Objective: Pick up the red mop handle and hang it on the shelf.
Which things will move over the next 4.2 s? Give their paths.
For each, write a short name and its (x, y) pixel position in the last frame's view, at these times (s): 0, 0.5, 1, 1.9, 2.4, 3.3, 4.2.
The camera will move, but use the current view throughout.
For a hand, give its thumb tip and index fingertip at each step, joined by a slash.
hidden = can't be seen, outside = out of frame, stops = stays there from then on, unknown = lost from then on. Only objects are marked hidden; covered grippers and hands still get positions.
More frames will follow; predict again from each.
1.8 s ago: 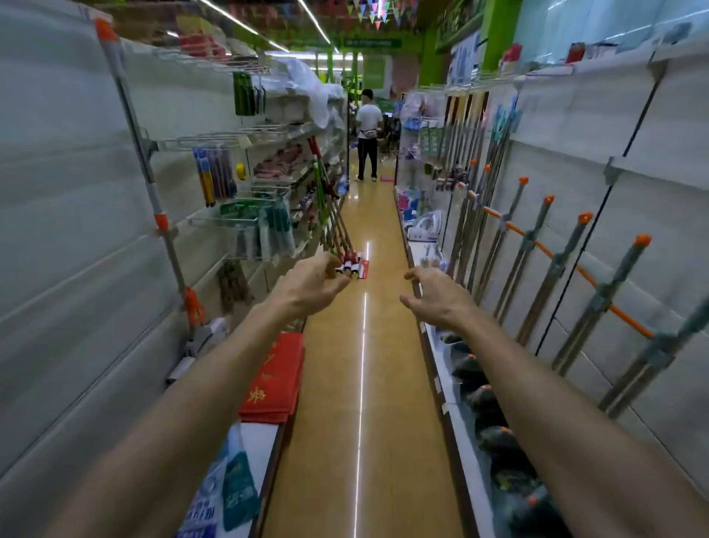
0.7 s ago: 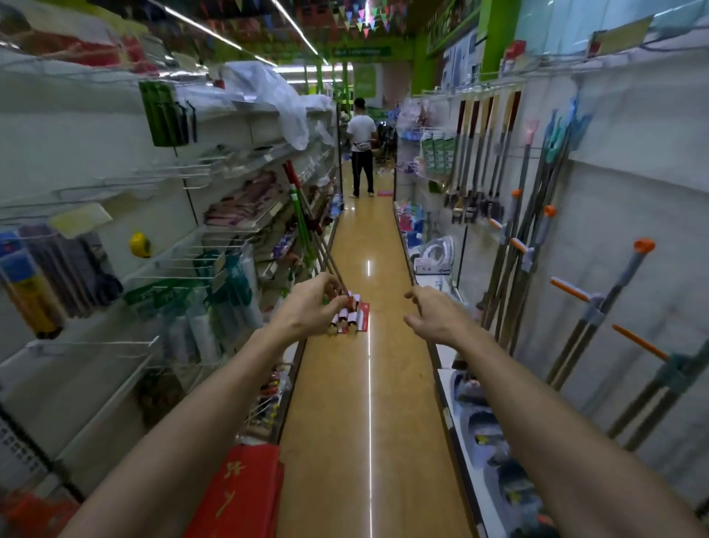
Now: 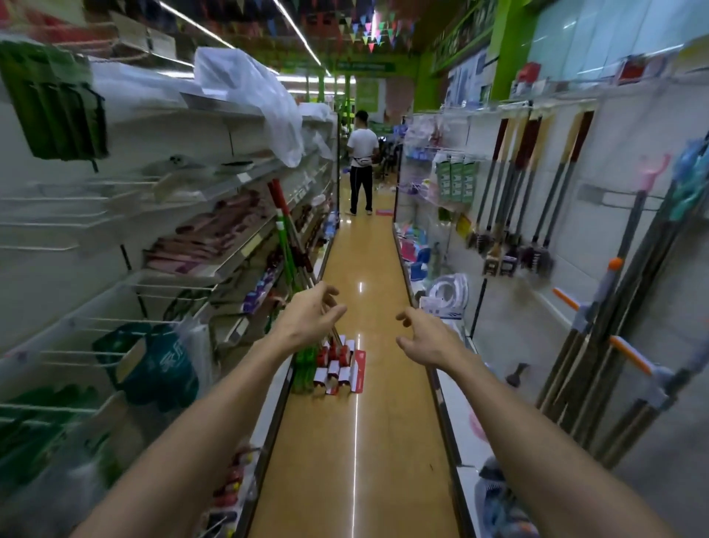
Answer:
red mop with ribbed red-black grip: (309, 273) (309, 273) (309, 273) (307, 272) (310, 276) (341, 264) (301, 255)
left hand: (346, 303)/(337, 291) (334, 246)/(330, 242) (322, 217)/(319, 217) (289, 203)/(286, 202) (292, 197)/(283, 198) (341, 169)/(340, 173) (307, 139)/(305, 142)
right hand: (397, 338)/(397, 316) (367, 270)/(367, 259) (344, 234)/(343, 229) (313, 221)/(310, 219) (316, 221)/(312, 220) (327, 202)/(328, 203) (293, 181)/(292, 189)

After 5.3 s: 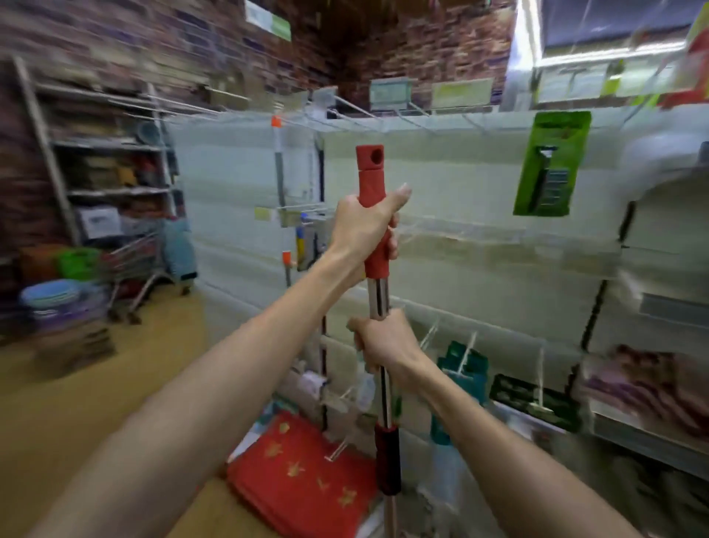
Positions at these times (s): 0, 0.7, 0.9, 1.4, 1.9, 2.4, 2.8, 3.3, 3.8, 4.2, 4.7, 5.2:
red mop with ribbed red-black grip: (388, 457) (102, 378) (74, 344) (18, 306) outside outside (34, 220) (92, 209) (116, 201) (121, 202) (124, 203) (136, 204)
left hand: (408, 190)/(391, 205) (79, 180)/(64, 187) (41, 171)/(27, 177) outside outside outside (38, 139)/(34, 146) (109, 138)/(105, 141) (128, 127)/(124, 129) (132, 128)/(127, 129) (138, 128)/(134, 130) (154, 134)/(149, 136)
right hand: (355, 327)/(360, 340) (69, 301)/(70, 307) (32, 280)/(33, 285) outside outside outside (30, 185)/(31, 189) (108, 177)/(104, 180) (134, 167)/(131, 168) (140, 168)/(136, 169) (143, 169)/(141, 169) (156, 174)/(152, 173)

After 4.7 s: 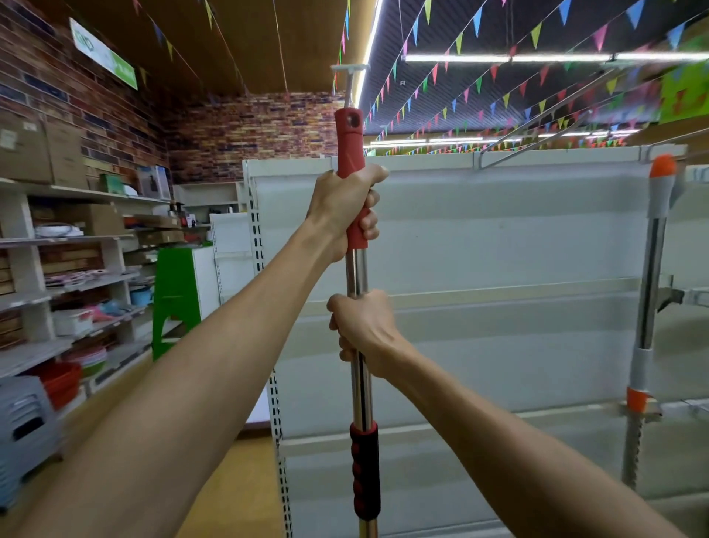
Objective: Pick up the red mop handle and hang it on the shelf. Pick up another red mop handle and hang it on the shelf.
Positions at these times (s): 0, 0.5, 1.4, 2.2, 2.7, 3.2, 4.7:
red mop with ribbed red-black grip: (366, 469) (352, 443) (360, 381) (354, 396) hidden hidden hidden
left hand: (386, 178)/(367, 184) (377, 197)/(359, 205) (364, 206)/(353, 212) (360, 281)/(360, 285) (703, 388)/(708, 403) outside outside
right hand: (340, 310)/(337, 314) (335, 315)/(331, 314) (336, 296)/(334, 300) (389, 367)/(394, 365) outside unknown

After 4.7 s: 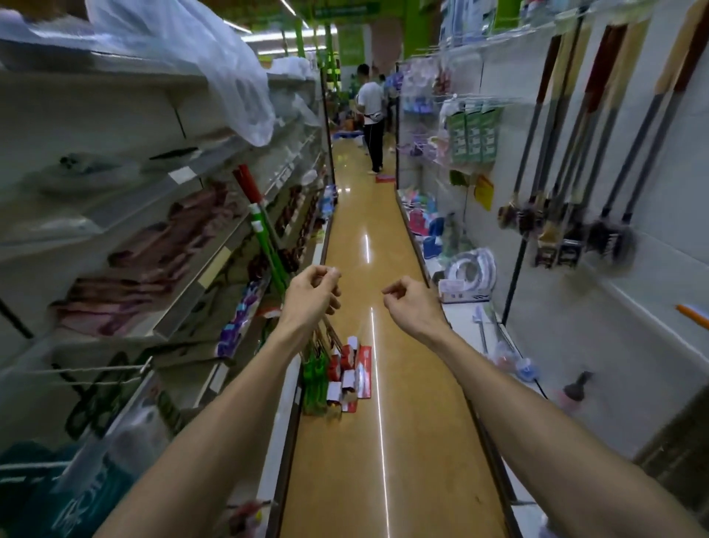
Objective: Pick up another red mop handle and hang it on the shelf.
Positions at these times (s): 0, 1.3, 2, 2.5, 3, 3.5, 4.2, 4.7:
red mop with smooth black grip: (290, 277) (290, 277) (289, 282) (309, 268) (328, 264) (323, 239) (296, 245) (325, 331)
left hand: (334, 269)/(340, 277) (290, 189)/(294, 193) (255, 183)/(261, 186) (281, 178)/(273, 180) (316, 166)/(314, 173) (313, 128)/(310, 131) (254, 83)/(263, 92) (255, 105)/(277, 123)
right hand: (387, 293)/(382, 290) (310, 220)/(307, 222) (269, 227)/(266, 229) (293, 226)/(288, 224) (313, 222)/(315, 221) (305, 183)/(306, 190) (275, 167)/(293, 176) (326, 254)/(342, 242)

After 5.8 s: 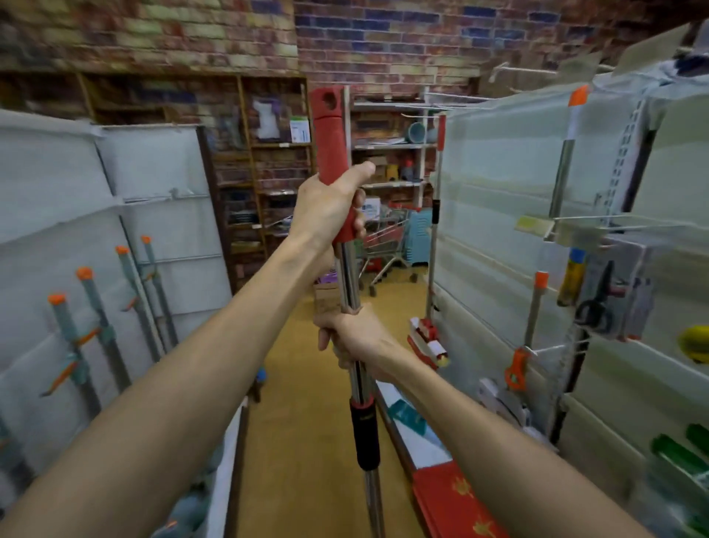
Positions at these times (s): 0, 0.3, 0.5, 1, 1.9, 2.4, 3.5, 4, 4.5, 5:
red mop with smooth black grip: (364, 434) (335, 361) (318, 328) (304, 269) (328, 220) (354, 200) (383, 194) (394, 196) (406, 195) (404, 194)
left hand: (373, 166)/(359, 180) (329, 168)/(320, 180) (307, 168)/(301, 177) (300, 157)/(295, 165) (338, 146)/(336, 151) (381, 140)/(378, 142) (416, 136)/(411, 138) (428, 138)/(425, 140) (438, 138)/(434, 140) (437, 137)/(433, 139)
right hand: (316, 320)/(324, 345) (296, 283)/(303, 298) (285, 264)/(290, 275) (284, 226)/(285, 234) (323, 192)/(323, 195) (369, 180)/(367, 180) (407, 175)/(403, 176) (417, 176)/(413, 178) (427, 176)/(423, 178) (427, 176)/(423, 178)

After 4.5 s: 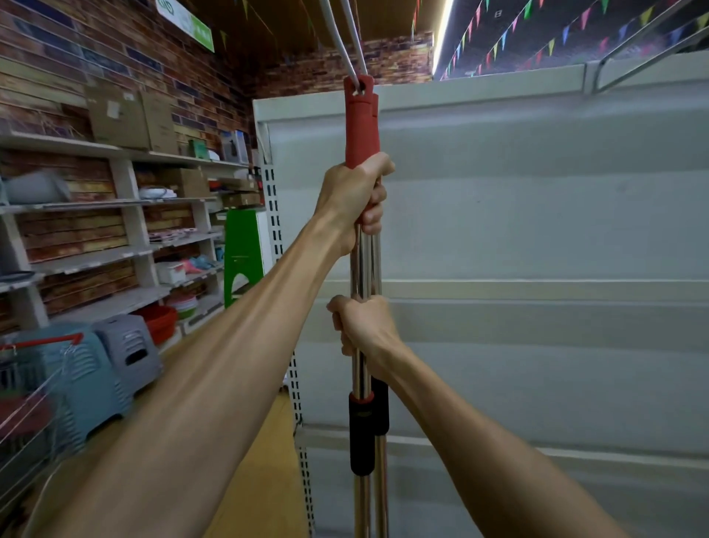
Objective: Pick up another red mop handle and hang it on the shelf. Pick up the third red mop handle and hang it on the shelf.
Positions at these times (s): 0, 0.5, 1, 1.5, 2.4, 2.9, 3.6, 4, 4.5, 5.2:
red mop with smooth black grip: (361, 435) (365, 446) (361, 477) (388, 498) hidden hidden hidden hidden hidden hidden
left hand: (390, 173)/(380, 179) (393, 170)/(384, 176) (381, 224)/(371, 231) outside unknown
right hand: (332, 308)/(337, 320) (342, 307)/(346, 321) (361, 353)/(377, 352) outside unknown

